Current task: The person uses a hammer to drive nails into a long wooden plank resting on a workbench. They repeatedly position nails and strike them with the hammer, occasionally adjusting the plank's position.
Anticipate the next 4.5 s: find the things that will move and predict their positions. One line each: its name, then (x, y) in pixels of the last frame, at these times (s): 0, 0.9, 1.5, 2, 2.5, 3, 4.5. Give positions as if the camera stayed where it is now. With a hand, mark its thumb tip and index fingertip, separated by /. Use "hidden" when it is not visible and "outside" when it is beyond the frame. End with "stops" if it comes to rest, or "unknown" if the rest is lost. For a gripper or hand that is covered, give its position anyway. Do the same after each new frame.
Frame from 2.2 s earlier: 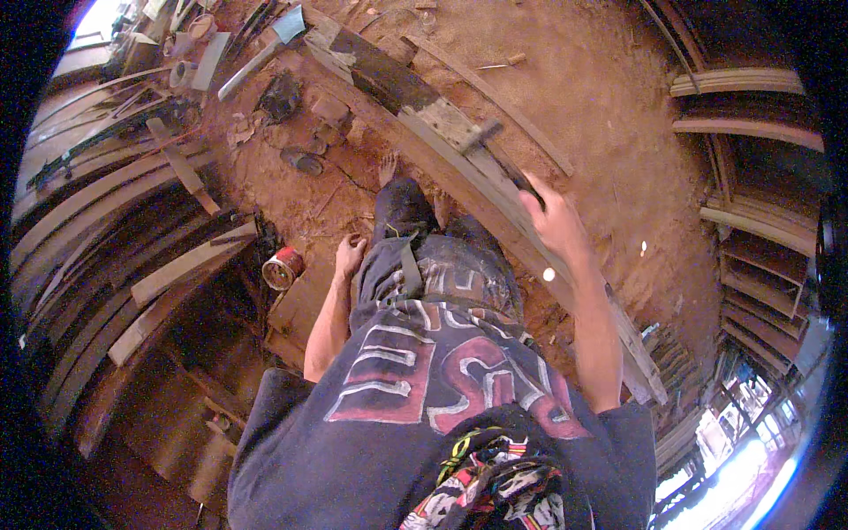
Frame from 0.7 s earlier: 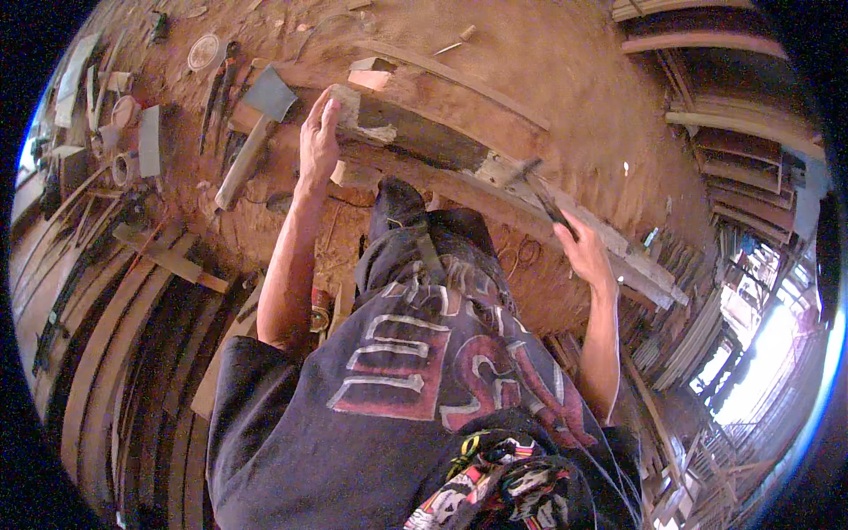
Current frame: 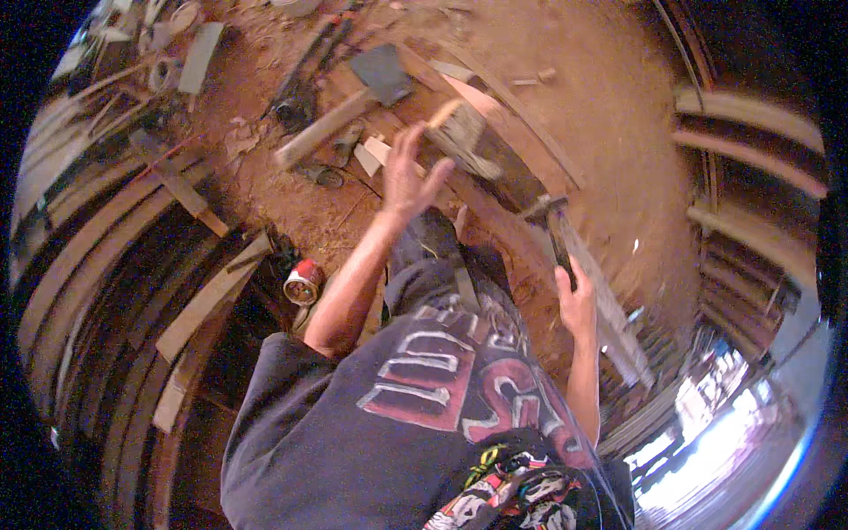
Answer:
hammer with dark handle: (558, 242) (493, 54) (571, 234) (558, 265) (575, 320) (591, 329) (616, 379)
long white-painted wooden plank: (546, 219) (546, 219) (546, 219) (546, 219) (546, 219) (546, 219) (602, 328)
left hand: (445, 159)/(422, 125) (442, 162)/(435, 131) (436, 163)/(432, 136) (387, 120)/(376, 97) (459, 146)/(465, 132) (585, 280)/(599, 269) (585, 325)/(606, 302)
right hand: (557, 267)/(566, 252) (534, 89)/(512, 48) (575, 261)/(587, 247) (552, 294)/(562, 289) (565, 334)/(566, 330) (587, 332)/(574, 323) (615, 382)/(609, 377)

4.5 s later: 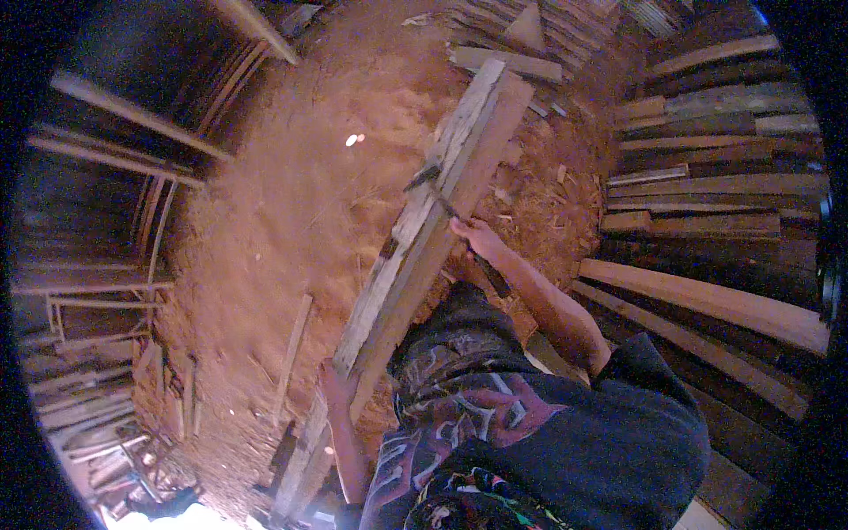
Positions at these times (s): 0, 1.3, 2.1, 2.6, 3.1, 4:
hammer with dark handle: (448, 211) (495, 159) (497, 128) (501, 131) (464, 215) (484, 205)
left hand: (358, 377)/(328, 359) (361, 376)/(313, 351) (361, 372)/(315, 341) stops
right hand: (450, 218)/(449, 229) (491, 157)/(487, 165) (495, 125)/(491, 135) (488, 118)/(485, 133) (466, 211)/(456, 228) (484, 205)/(484, 225)

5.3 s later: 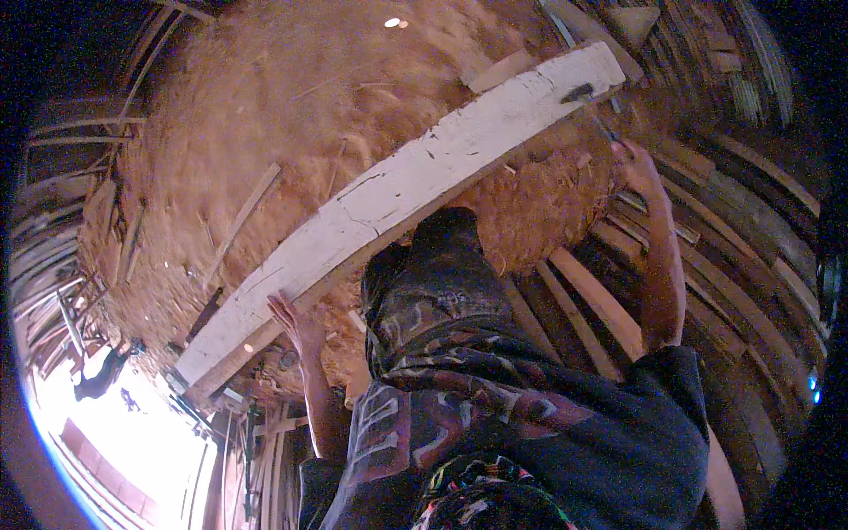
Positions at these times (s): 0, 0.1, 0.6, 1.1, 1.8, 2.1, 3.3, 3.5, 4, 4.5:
hammer with dark handle: (603, 126) (605, 121) (440, 181) (578, 138) (546, 160) (518, 171) (245, 303) (223, 316) (190, 330) (198, 329)
left hand: (320, 303)/(273, 291) (327, 301)/(279, 288) (326, 303)/(276, 287) (329, 300)/(275, 291) (334, 291)/(281, 281) (335, 288)/(284, 280) (359, 389)/(363, 387) (407, 382)/(414, 380) (351, 387)/(355, 386) (325, 390)/(327, 388)
right hand: (605, 148)/(611, 148) (613, 143)/(618, 141) (469, 191)/(473, 174) (595, 157)/(604, 145) (560, 184)/(565, 173) (528, 195)/(540, 169) (253, 316)/(253, 293) (235, 327)/(233, 311) (211, 347)/(194, 328) (219, 340)/(195, 325)

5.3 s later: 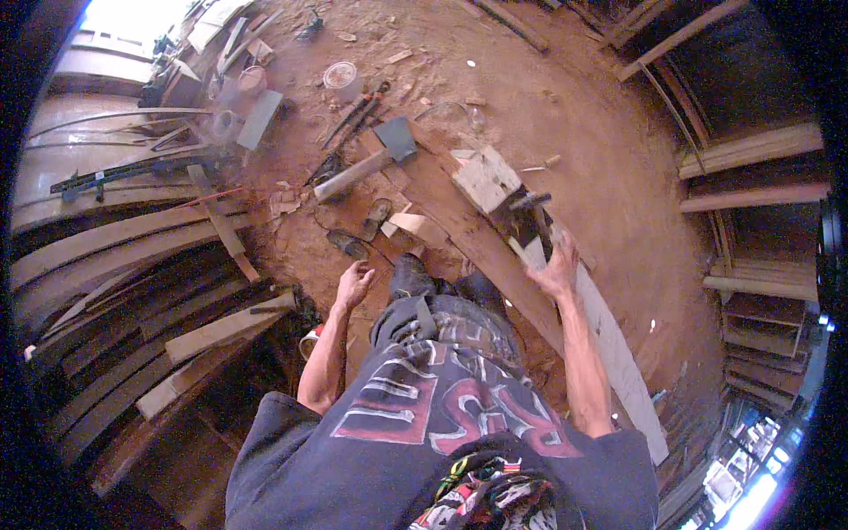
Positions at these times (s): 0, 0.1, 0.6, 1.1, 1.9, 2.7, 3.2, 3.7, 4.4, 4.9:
hammer with dark handle: (543, 233) (542, 255) (594, 316) (588, 378) (575, 373) (507, 293) (507, 247) (511, 271) stops
long steel nail punch: hidden hidden hidden hidden hidden hidden hidden (450, 177) (474, 191) (473, 197)
left hand: (374, 277)/(367, 268) (379, 259)/(374, 249) (522, 298)/(548, 275) (538, 317)/(566, 315) (537, 306)/(565, 279) (396, 122)/(394, 120) (402, 126)/(392, 116) (448, 162)/(450, 160) (474, 200)/(474, 197) (471, 202)/(472, 200)
right hand: (527, 273)/(552, 243) (526, 287)/(551, 259) (562, 321)/(595, 316) (567, 368)/(576, 371) (556, 362)/(558, 363) (492, 309)/(500, 312) (501, 258)/(501, 261) (502, 282)/(508, 286) (500, 287)/(497, 291) (500, 286)/(496, 292)

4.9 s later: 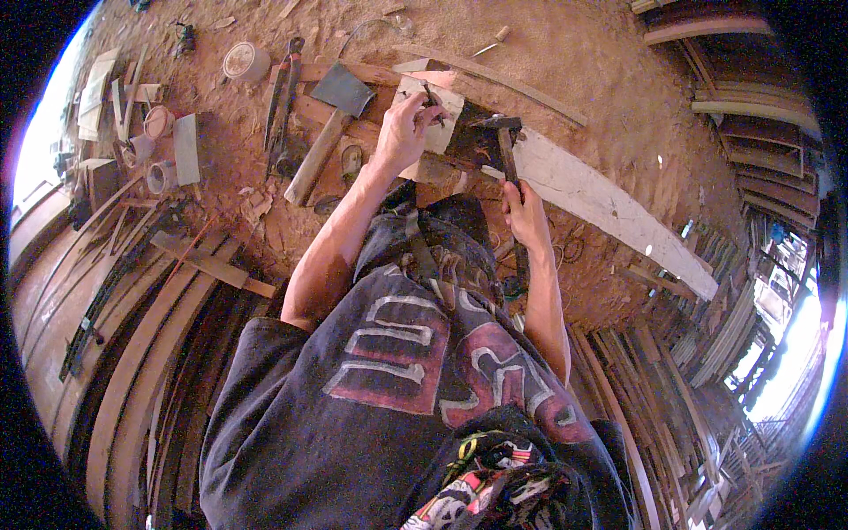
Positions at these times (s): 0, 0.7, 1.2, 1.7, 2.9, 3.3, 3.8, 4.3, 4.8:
hammer with dark handle: (510, 166) (528, 160) (530, 166) (521, 164) (514, 212) (517, 208) (518, 205) (507, 155) (462, 99)
long steel nail punch: (433, 105) (444, 115) (448, 115) (452, 115) (416, 120) (415, 106) (412, 103) (423, 101) (432, 100)
left hand: (434, 111)/(433, 109) (445, 122)/(450, 114) (449, 125)/(454, 116) (455, 124)/(459, 114) (416, 106)/(415, 107) (425, 106)/(418, 104) (423, 106)/(417, 102) (421, 116)/(436, 110) (436, 120)/(441, 109)
right hand: (506, 183)/(503, 189) (522, 188)/(526, 170) (520, 195)/(536, 164) (520, 192)/(532, 166) (511, 231)/(522, 225) (511, 226)/(515, 227) (510, 225)/(519, 222) (510, 187)/(521, 156) (484, 141)/(477, 91)

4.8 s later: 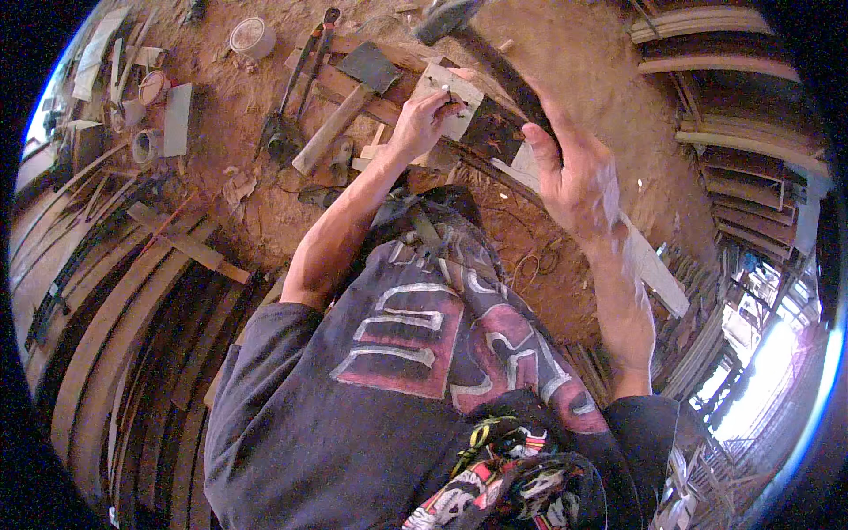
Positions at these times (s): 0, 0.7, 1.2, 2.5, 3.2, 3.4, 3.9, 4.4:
hammer with dark handle: (514, 86) (548, 140) (543, 185) (568, 191) stops
long steel nail punch: (449, 94) (445, 98) (437, 93) hidden (465, 140) (456, 148) (459, 151) (469, 159)
long black pincers with orange bands: (307, 64) (307, 64) (307, 64) (310, 74) (487, 165) (483, 163) (485, 148) (497, 154)
left hand: (450, 113)/(457, 104) (453, 103)/(451, 100) (440, 80)/(431, 87) (324, 76)/(299, 82) (484, 152)/(469, 153) (477, 153)/(461, 157) (476, 146)/(466, 163) (484, 152)/(479, 171)
right hand: (521, 129)/(521, 83) (548, 166)/(557, 148) (533, 203)/(545, 197) (457, 162)/(459, 147) (502, 205)/(497, 187) (511, 194)/(498, 173) (519, 162)/(497, 146) (516, 162)/(507, 158)

